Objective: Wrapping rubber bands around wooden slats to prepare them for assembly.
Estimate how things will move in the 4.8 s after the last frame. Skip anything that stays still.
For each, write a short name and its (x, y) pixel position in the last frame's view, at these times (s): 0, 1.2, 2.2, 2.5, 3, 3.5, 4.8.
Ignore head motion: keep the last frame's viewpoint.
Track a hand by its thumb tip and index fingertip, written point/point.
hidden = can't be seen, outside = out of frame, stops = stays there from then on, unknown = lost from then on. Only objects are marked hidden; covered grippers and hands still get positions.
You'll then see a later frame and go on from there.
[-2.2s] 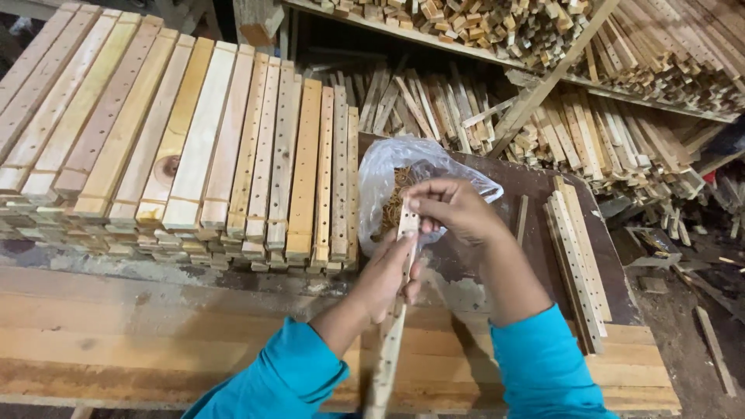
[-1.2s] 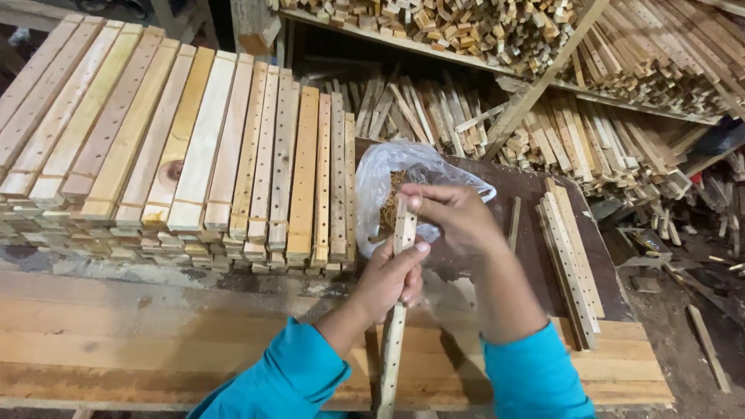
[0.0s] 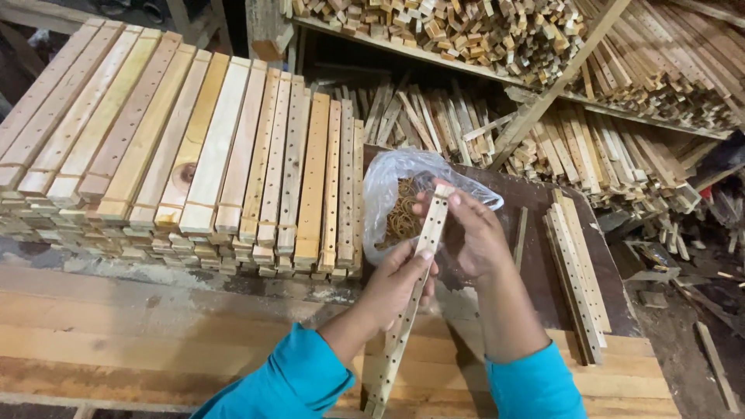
pale bundle of drilled slats: (410, 300) (329, 165) (316, 168) stops
plastic bag of rubber bands: (410, 204) (410, 204) (410, 204) (426, 190) (405, 182) (413, 190) (417, 195)
left hand: (429, 254)/(437, 253) (337, 259)/(312, 238) (339, 273)/(299, 235) (457, 286)/(453, 251) (408, 209)/(401, 197) (410, 251)/(405, 224) (490, 327)/(483, 315)
right hand: (451, 199)/(436, 181) (333, 96)/(345, 96) (342, 95)/(346, 89) (409, 170)/(395, 145) (390, 142)/(389, 155) (406, 155)/(419, 156) (587, 314)/(591, 316)

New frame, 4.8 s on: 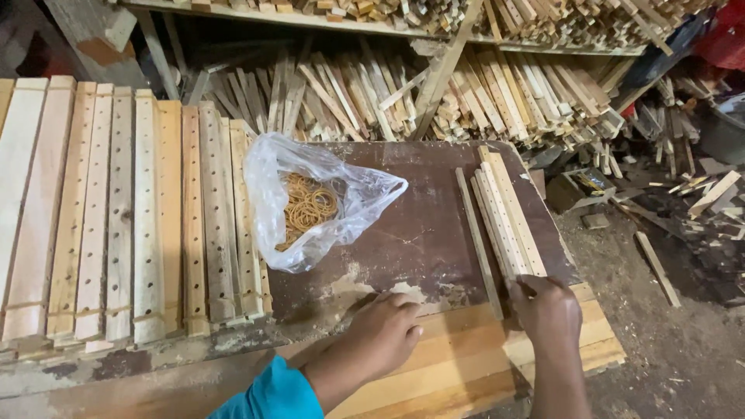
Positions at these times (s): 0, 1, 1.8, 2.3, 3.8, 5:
drilled wooden slat: (512, 239) (435, 268) (433, 270) (422, 257) (366, 281) (355, 270)
drilled wooden slat: (501, 239) (501, 247) (494, 249) (494, 233) (375, 286) (363, 269)
left hand: (420, 329)/(414, 315) (449, 285)/(441, 292) (446, 290)/(436, 288) (425, 267)/(432, 264) (371, 273)/(380, 261) (356, 263)/(368, 254)
right hand: (520, 284)/(524, 285) (512, 287)/(518, 285) (500, 282)/(508, 272) (485, 302)/(498, 274) (391, 348)/(380, 335) (373, 362)/(379, 309)

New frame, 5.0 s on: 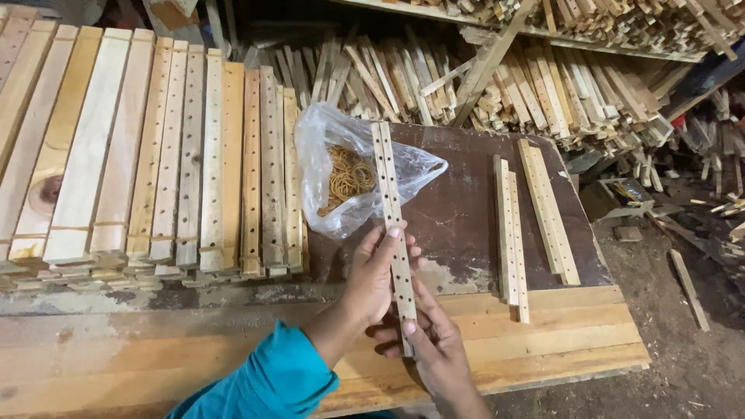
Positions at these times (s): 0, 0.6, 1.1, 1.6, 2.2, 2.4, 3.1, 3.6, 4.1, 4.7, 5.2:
drilled wooden slat: (391, 239) (380, 252) (345, 257) (347, 264) (343, 264) (347, 264) (353, 263) (351, 265) (358, 273) (386, 265) (366, 251)
drilled wooden slat: (399, 239) (389, 252) (355, 257) (355, 263) (352, 263) (357, 263) (361, 262) (361, 264) (367, 272) (393, 267) (374, 247)
tan rubber band: hidden hidden hidden hidden (373, 232) (382, 211) (361, 151) (370, 155) (369, 157) hidden hidden
left hand: (395, 231)/(405, 225) (381, 216)/(395, 215) (348, 213)/(361, 231) (353, 225)/(355, 237) (363, 235)/(350, 221) (372, 237)/(366, 228) (359, 226)/(378, 231) (355, 227)/(372, 230) (369, 233)/(386, 238) (367, 229)/(413, 231) (357, 221)/(358, 203)
right hand: (405, 322)/(412, 277) (392, 385)/(403, 299) (397, 200)/(396, 193) (382, 180)/(372, 179) (406, 225)/(410, 231) (407, 182)/(383, 168) (359, 140)/(365, 158) (392, 150)/(389, 126) (366, 148)/(363, 138) (439, 156)/(435, 151) (423, 363)/(423, 328)

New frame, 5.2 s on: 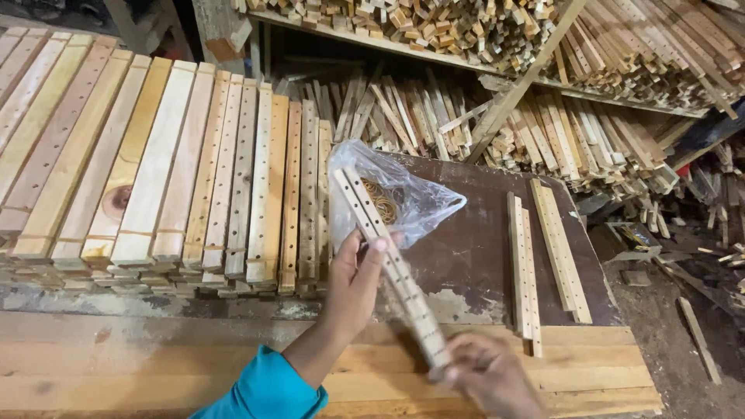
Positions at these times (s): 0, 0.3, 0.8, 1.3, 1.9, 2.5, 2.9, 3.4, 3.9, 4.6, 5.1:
drilled wooden slat: (389, 274) (364, 298) (365, 303) (365, 304) (365, 303) (371, 305) (365, 305) (370, 305) (370, 306) stops
drilled wooden slat: (397, 270) (373, 298) (374, 303) (373, 304) (374, 303) (380, 305) (374, 305) (379, 305) stops
tan rubber band: hidden hidden hidden hidden (387, 244) (376, 202) (375, 204) (384, 206) (366, 202) (381, 215) (380, 218)
left hand: (386, 244)/(384, 228) (361, 237)/(379, 242) (365, 240)/(381, 244) (363, 240)/(378, 246) (383, 253)/(378, 251) (379, 245)/(392, 248) (376, 237)/(384, 246) (373, 240)/(384, 248) (375, 239)/(383, 261) (389, 246)/(394, 266) (388, 248)/(396, 265)
right hand: (438, 389)/(439, 354) (412, 346)/(404, 330) (390, 202)/(387, 196) (397, 207)/(385, 209) (396, 240)/(393, 234) (369, 197)/(366, 188) (381, 194)/(392, 214) (415, 203)/(410, 179) (360, 193)/(356, 186) (377, 205)/(369, 199) (377, 207)/(369, 225)

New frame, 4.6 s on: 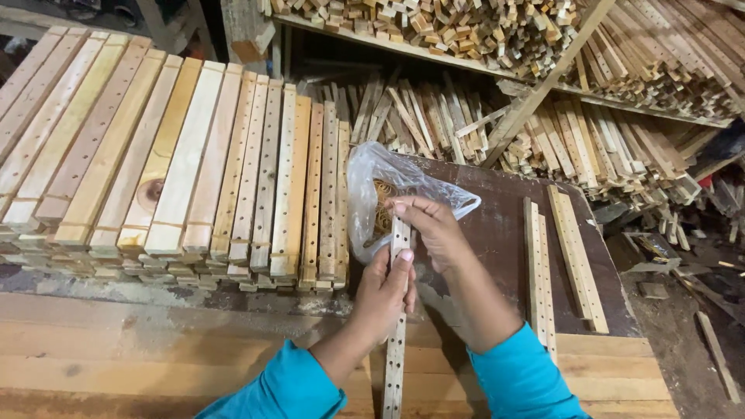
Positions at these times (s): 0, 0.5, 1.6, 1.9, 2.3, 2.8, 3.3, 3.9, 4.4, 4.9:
drilled wooden slat: (392, 312) (393, 309) (324, 175) (296, 179) stops
drilled wooden slat: (402, 312) (401, 309) (331, 175) (301, 179) stops
pinkish drilled wooden slat: (548, 287) (548, 287) (548, 287) (548, 287) (548, 287) (548, 287) (553, 278) (551, 275) (477, 274) (472, 273)
pale drilled wooden slat: (537, 270) (537, 270) (537, 270) (537, 270) (537, 270) (537, 270) (537, 270) (537, 270) (535, 267) (552, 268)
left hand: (409, 247)/(413, 267) (409, 249)/(415, 266) (361, 325)/(362, 287) (352, 313)/(340, 267) (364, 311)/(351, 267) (489, 337)/(479, 302) (481, 299)/(479, 290) (496, 295)/(487, 286) (475, 279)/(479, 281) (469, 273)/(467, 270)
right hand: (399, 206)/(390, 200) (401, 208)/(391, 226) (317, 178)/(338, 192) (280, 178)/(297, 194) (319, 194)/(323, 175) (539, 320)/(550, 318) (530, 312)/(553, 328) (529, 314)/(535, 312) (530, 313)/(537, 308) (550, 310)/(559, 315)

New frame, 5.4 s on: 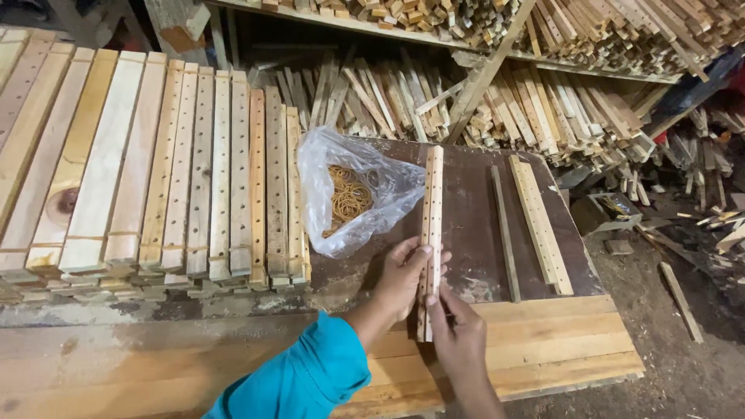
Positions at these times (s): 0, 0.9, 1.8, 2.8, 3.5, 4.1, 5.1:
pinkish drilled wooden slat: (426, 244) (361, 243) (352, 253) (340, 274) (345, 270) (348, 275) (340, 268)
pale drilled wooden slat: (435, 244) (373, 240) (363, 250) (352, 274) (357, 269) (360, 273) (354, 266)
tan rubber band: hidden hidden hidden hidden (372, 203) (368, 189) (360, 149)
left hand: (429, 247)/(434, 245) (374, 216)/(387, 205) (358, 211)/(378, 209) (328, 220)/(344, 228) (366, 213)/(359, 226) (366, 232)/(360, 237) (345, 206)/(357, 222)
right hand: (429, 301)/(435, 278) (365, 339)/(357, 304) (362, 348)/(353, 312) (371, 193)/(364, 192) (373, 197)/(368, 192) (378, 182)/(370, 163) (409, 136)/(395, 134)

